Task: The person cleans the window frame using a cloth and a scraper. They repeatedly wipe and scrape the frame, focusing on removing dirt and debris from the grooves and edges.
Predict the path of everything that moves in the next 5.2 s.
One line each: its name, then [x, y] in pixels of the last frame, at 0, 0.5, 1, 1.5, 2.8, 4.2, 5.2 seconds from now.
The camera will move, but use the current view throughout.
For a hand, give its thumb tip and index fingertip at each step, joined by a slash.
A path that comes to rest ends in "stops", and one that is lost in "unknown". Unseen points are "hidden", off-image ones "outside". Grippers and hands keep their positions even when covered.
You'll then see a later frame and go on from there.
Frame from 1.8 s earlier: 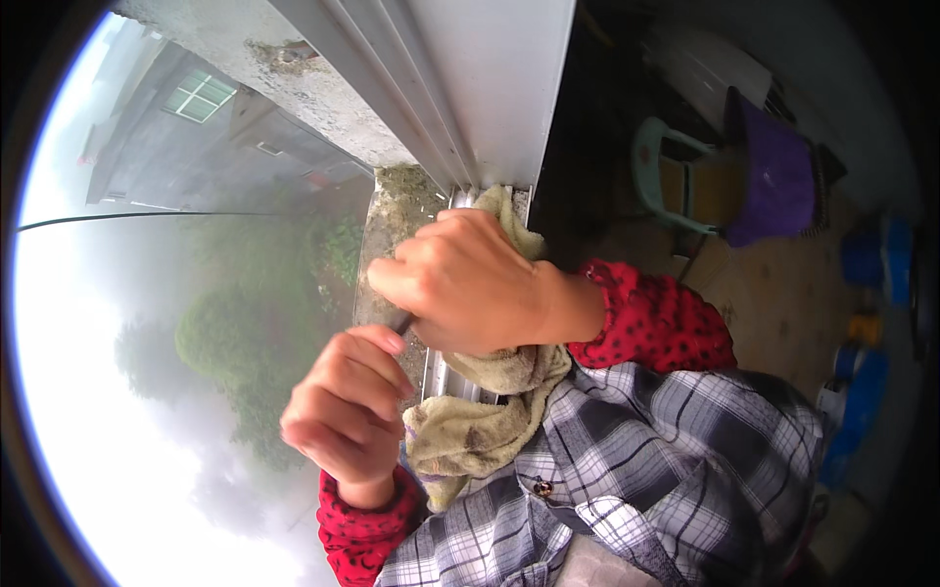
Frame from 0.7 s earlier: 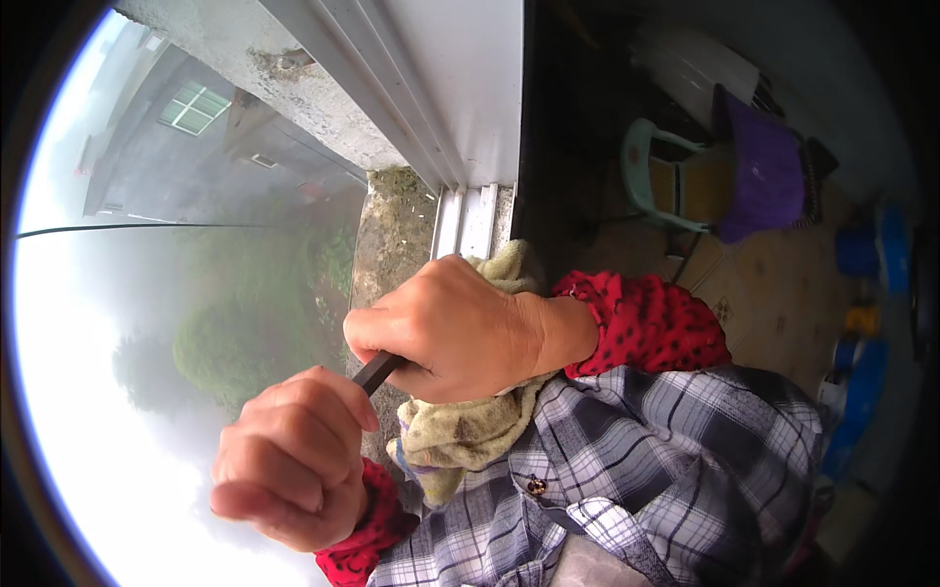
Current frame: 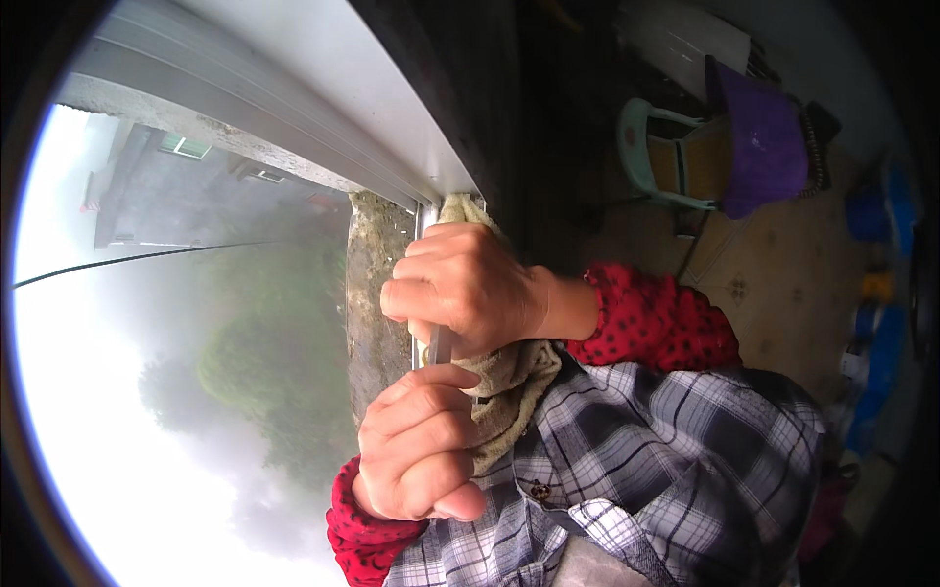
dirty pale yellow cloth: [502, 367] [495, 392] [509, 394] [494, 425] [491, 403] [353, 394] [345, 402]
long dark metal scraper: [441, 346] [418, 366] [453, 366] [441, 401] [414, 354] [628, 168] [455, 397]
left hand: [521, 524]/[457, 466] [373, 511]/[404, 491] [537, 515]/[472, 501] [501, 566]/[442, 544] [453, 512]/[418, 488] [267, 339]/[294, 318] [273, 365]/[228, 341]
right hand: [419, 320]/[424, 307] [410, 331]/[419, 323] [413, 334]/[423, 330] [407, 370]/[420, 359] [381, 327]/[394, 317] [705, 107]/[537, 152] [393, 401]/[360, 422]

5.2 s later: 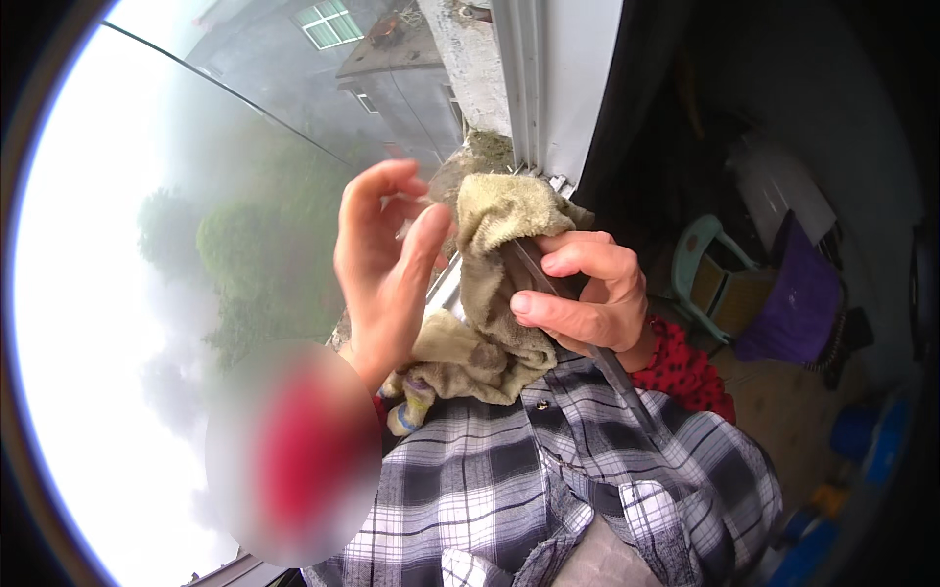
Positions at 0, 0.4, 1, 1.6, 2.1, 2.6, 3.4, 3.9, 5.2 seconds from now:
dirty pale yellow cloth: [488, 286] [497, 240] [535, 282] [544, 305] [550, 328] [493, 317] [529, 317] [525, 327] [517, 318]
long dark metal scraper: [585, 335] [530, 337] [564, 334] [537, 352] [548, 316] [504, 289] [510, 318] [509, 329] [492, 224]
left hand: [449, 216]/[416, 168] [474, 212]/[493, 192] [573, 315]/[545, 219] [535, 376]/[538, 283] [510, 309]/[503, 204] [471, 421]/[462, 259] [518, 295]/[509, 293] [534, 324]/[523, 305] [534, 231]/[584, 216]
right hand: [512, 313]/[512, 306] [479, 279]/[467, 271] [553, 284]/[570, 206] [575, 295]/[549, 266] [558, 248]/[557, 223] [541, 236]/[535, 225] [489, 292]/[521, 257] [486, 322]/[515, 272] [465, 315]/[499, 246]

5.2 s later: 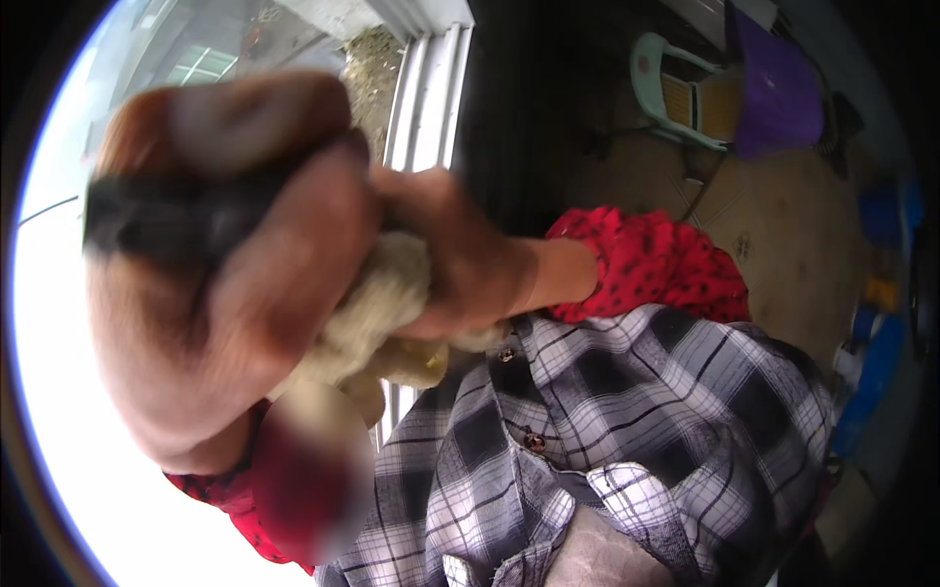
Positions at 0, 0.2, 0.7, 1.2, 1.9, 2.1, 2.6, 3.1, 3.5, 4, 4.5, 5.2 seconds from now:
dirty pale yellow cloth: [374, 308] [352, 269] [354, 315] [379, 313] [372, 358] [355, 381] [343, 217] [345, 66] [388, 186] [379, 162] [384, 198] [352, 368]
long dark metal scraper: [250, 213] [277, 214] [321, 217] [368, 201] [355, 297] [352, 322] [286, 174] [346, 143] [411, 116] [368, 92] [372, 126] hidden
left hand: [297, 180]/[346, 99] [326, 112]/[317, 83] [338, 235]/[321, 221] [364, 327]/[308, 227] [353, 491]/[326, 489] [351, 478]/[313, 477] [362, 413]/[339, 424] [397, 372]/[370, 377] [393, 388]/[365, 395] [375, 479]/[362, 483] [392, 493]/[368, 491] [391, 463]/[348, 503]
right hand: [329, 327]/[320, 210] [392, 223]/[361, 129] [389, 249]/[362, 272] [407, 242]/[385, 259] [391, 315]/[374, 349] [378, 346]/[364, 373] [308, 178]/[287, 173] outside [423, 111]/[371, 158] [397, 110]/[376, 144] [409, 152]/[394, 188] [308, 386]/[291, 374]

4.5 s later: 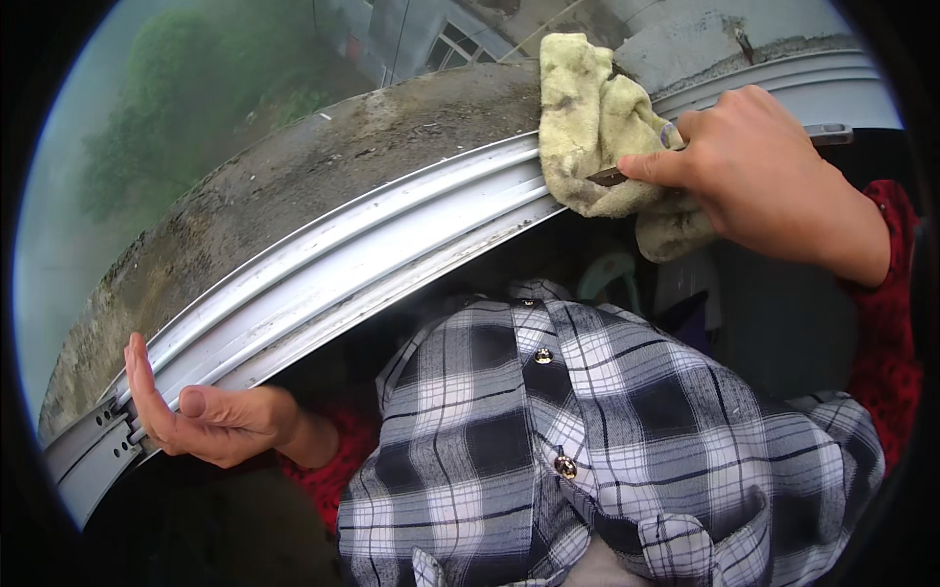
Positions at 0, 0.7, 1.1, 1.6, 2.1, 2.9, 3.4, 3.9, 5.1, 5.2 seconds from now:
dirty pale yellow cloth: [609, 147] [434, 180] [718, 124] [644, 168] [627, 171] [377, 292] [421, 325] [359, 272] [386, 305] [387, 293]
long dark metal scraper: [720, 153] hidden hidden [735, 199] [689, 212] [457, 311] [490, 252] [444, 331] [521, 345] [517, 327]
left hand: [173, 396]/[130, 349] [292, 379]/[107, 359] [258, 205]/[163, 168] [343, 224]/[280, 174] [148, 384]/[103, 384] [416, 353]/[358, 314] [365, 334]/[291, 295] [296, 315]/[260, 273] [489, 284]/[456, 249] [472, 284]/[441, 251]
right hand: [686, 178]/[634, 160] [413, 97]/[347, 54] [857, 104]/[847, 66] [713, 207]/[683, 179] [686, 228]/[632, 197] [384, 334]/[310, 310] [339, 313]/[355, 297] [278, 312]/[291, 291] [882, 426]/[788, 353] [809, 338]/[736, 325]

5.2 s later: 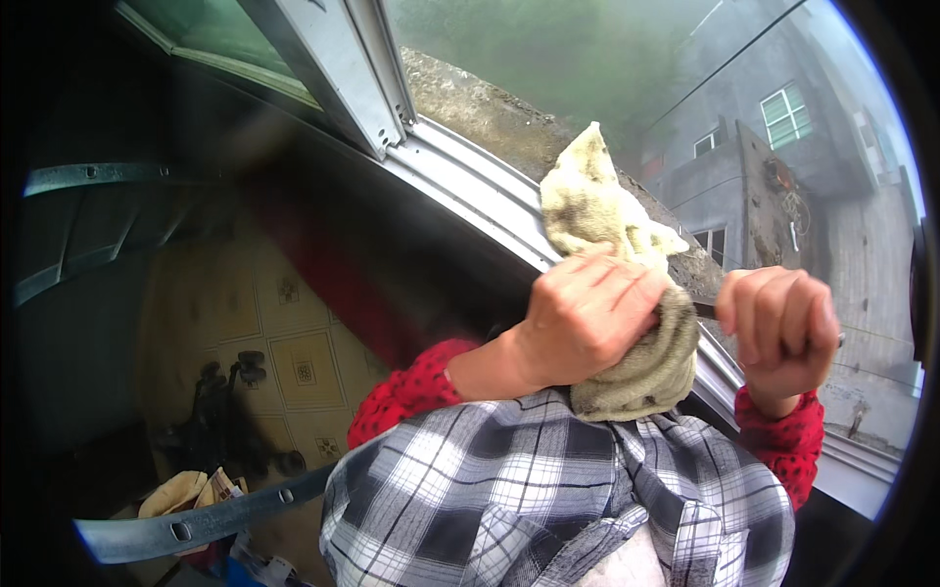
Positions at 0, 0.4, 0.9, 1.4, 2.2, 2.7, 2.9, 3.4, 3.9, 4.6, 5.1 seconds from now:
dirty pale yellow cloth: [624, 264] [564, 255] [654, 288] [622, 250] [569, 258] [598, 269] [584, 264] [633, 277] [608, 269] [600, 205] [707, 291]
long dark metal scraper: [711, 311] [616, 242] [760, 294] [667, 171] [645, 147] [732, 236] [683, 213] [630, 172] [564, 124] [664, 214] [778, 283]
left hand: [642, 301]/[651, 268] [502, 193]/[504, 155] [608, 307]/[644, 288] [601, 361]/[642, 357] [442, 134]/[408, 88] [466, 171]/[416, 131] [478, 163]/[434, 121] [587, 209]/[577, 184] [522, 179]/[526, 159] [594, 225]/[603, 203] [578, 294]/[557, 270]
right hand: [827, 299]/[792, 349] [629, 269]/[614, 277] [881, 275]/[851, 333] [757, 121]/[757, 168] [627, 18]/[539, 51] [877, 221]/[776, 267] [809, 146]/[725, 222] outside/[666, 85] [576, 46]/[553, 114] [644, 227]/[637, 174] [797, 234]/[776, 289]

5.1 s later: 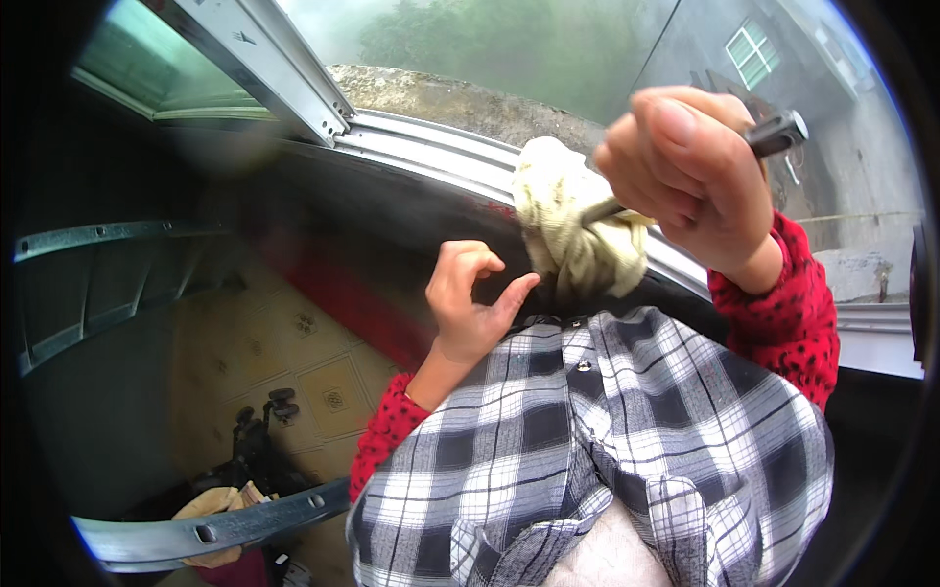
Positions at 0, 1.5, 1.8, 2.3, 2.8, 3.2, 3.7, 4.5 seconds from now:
dirty pale yellow cloth: [573, 223] [635, 246] [642, 250] [595, 38] [742, 121] [680, 236] [663, 193] [645, 125]
long dark metal scraper: [676, 176] [695, 177] [706, 191] [808, 252] [883, 325] [836, 446] [851, 406] [806, 444]
left hand: [541, 275]/[508, 259] [683, 243]/[697, 221] [696, 238]/[704, 222] unknown
right hand: [652, 102]/[692, 187] [673, 163]/[664, 193] [695, 165]/[693, 206] unknown

